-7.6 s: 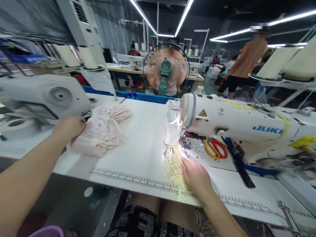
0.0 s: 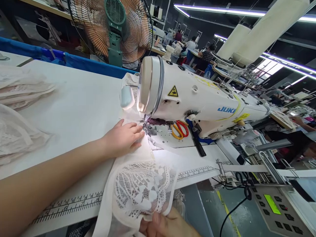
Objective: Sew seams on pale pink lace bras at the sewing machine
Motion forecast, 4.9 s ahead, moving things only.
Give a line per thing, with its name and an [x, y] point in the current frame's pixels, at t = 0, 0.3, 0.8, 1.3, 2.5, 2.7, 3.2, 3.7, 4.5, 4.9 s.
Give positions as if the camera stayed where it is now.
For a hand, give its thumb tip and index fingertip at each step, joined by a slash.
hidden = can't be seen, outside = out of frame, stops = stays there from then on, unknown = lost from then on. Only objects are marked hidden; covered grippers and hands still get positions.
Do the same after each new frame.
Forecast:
pale pink lace bra: [138, 194] [134, 188] [124, 178] [123, 175] [112, 176] [115, 180] [115, 179] [112, 162] [111, 145] [107, 138]
left hand: [138, 143]/[143, 135] [138, 147]/[143, 142] [145, 148]/[145, 147] [145, 150]/[146, 140] [128, 152]/[142, 151] [130, 169]/[144, 163] [140, 155]/[148, 157] [139, 144]/[144, 152] [131, 129]/[140, 134] [137, 121]/[141, 118]
right hand: [154, 219]/[134, 203] [150, 206]/[137, 198] [148, 185]/[121, 179] [144, 176]/[115, 164] [150, 174]/[143, 162] [160, 151]/[149, 145] [157, 156]/[156, 162] [153, 154]/[149, 152] [154, 159]/[145, 137] [155, 158]/[145, 138]

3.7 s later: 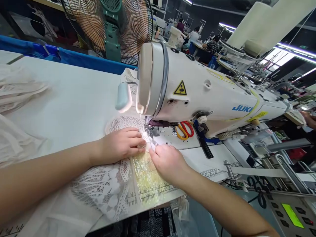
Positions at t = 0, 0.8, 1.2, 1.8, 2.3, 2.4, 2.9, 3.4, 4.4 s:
pale pink lace bra: [111, 168] [110, 148] [106, 140] [105, 147] [121, 156] [121, 153] [126, 150] [128, 151] [131, 143]
left hand: [140, 148]/[146, 156] [132, 130]/[142, 135] [137, 121]/[142, 118] [130, 132]/[124, 135] [124, 145]/[138, 135] [127, 145]/[138, 138] [131, 137]/[141, 133] [131, 136]/[141, 131] [122, 159]/[122, 131]
right hand: [156, 157]/[151, 155] [157, 162]/[147, 138] [158, 162]/[147, 139] [132, 192]/[128, 166] [145, 166]/[140, 163] [145, 166]/[141, 157] [149, 159]/[147, 148] [150, 158]/[147, 148] [160, 164]/[148, 154]

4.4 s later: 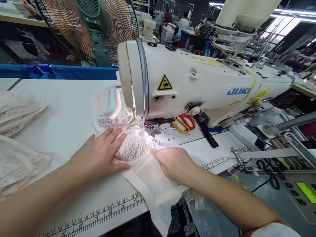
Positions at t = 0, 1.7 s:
pale pink lace bra: [133, 145] [134, 137]
left hand: [127, 162]/[123, 135] [128, 124]/[120, 124]
right hand: [164, 161]/[152, 153] [171, 172]/[159, 162]

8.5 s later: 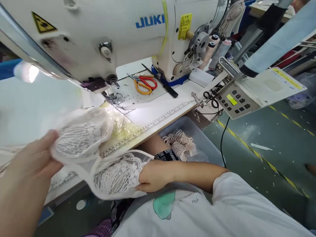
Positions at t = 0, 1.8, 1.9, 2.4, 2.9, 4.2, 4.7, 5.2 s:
pale pink lace bra: hidden [113, 157] [115, 156] [120, 156] [128, 155] [121, 154] [132, 151] [120, 148]

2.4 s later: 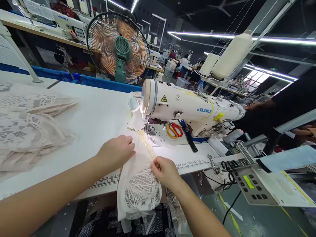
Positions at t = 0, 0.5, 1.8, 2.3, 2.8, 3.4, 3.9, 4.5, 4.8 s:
pale pink lace bra: [140, 184] [142, 188] [144, 183] [147, 185] [143, 175] [136, 166] [132, 161] [130, 159] [128, 160]
left hand: [132, 151]/[129, 154] [133, 154]/[137, 145] [143, 142]/[143, 137] [144, 144]/[144, 136] [141, 139]/[142, 135] [147, 145]/[144, 147] [148, 144]/[147, 141] [144, 143]/[143, 136] [142, 144]/[143, 135]
right hand: [152, 167]/[152, 170] [167, 182]/[166, 180] [149, 191]/[134, 180] unknown

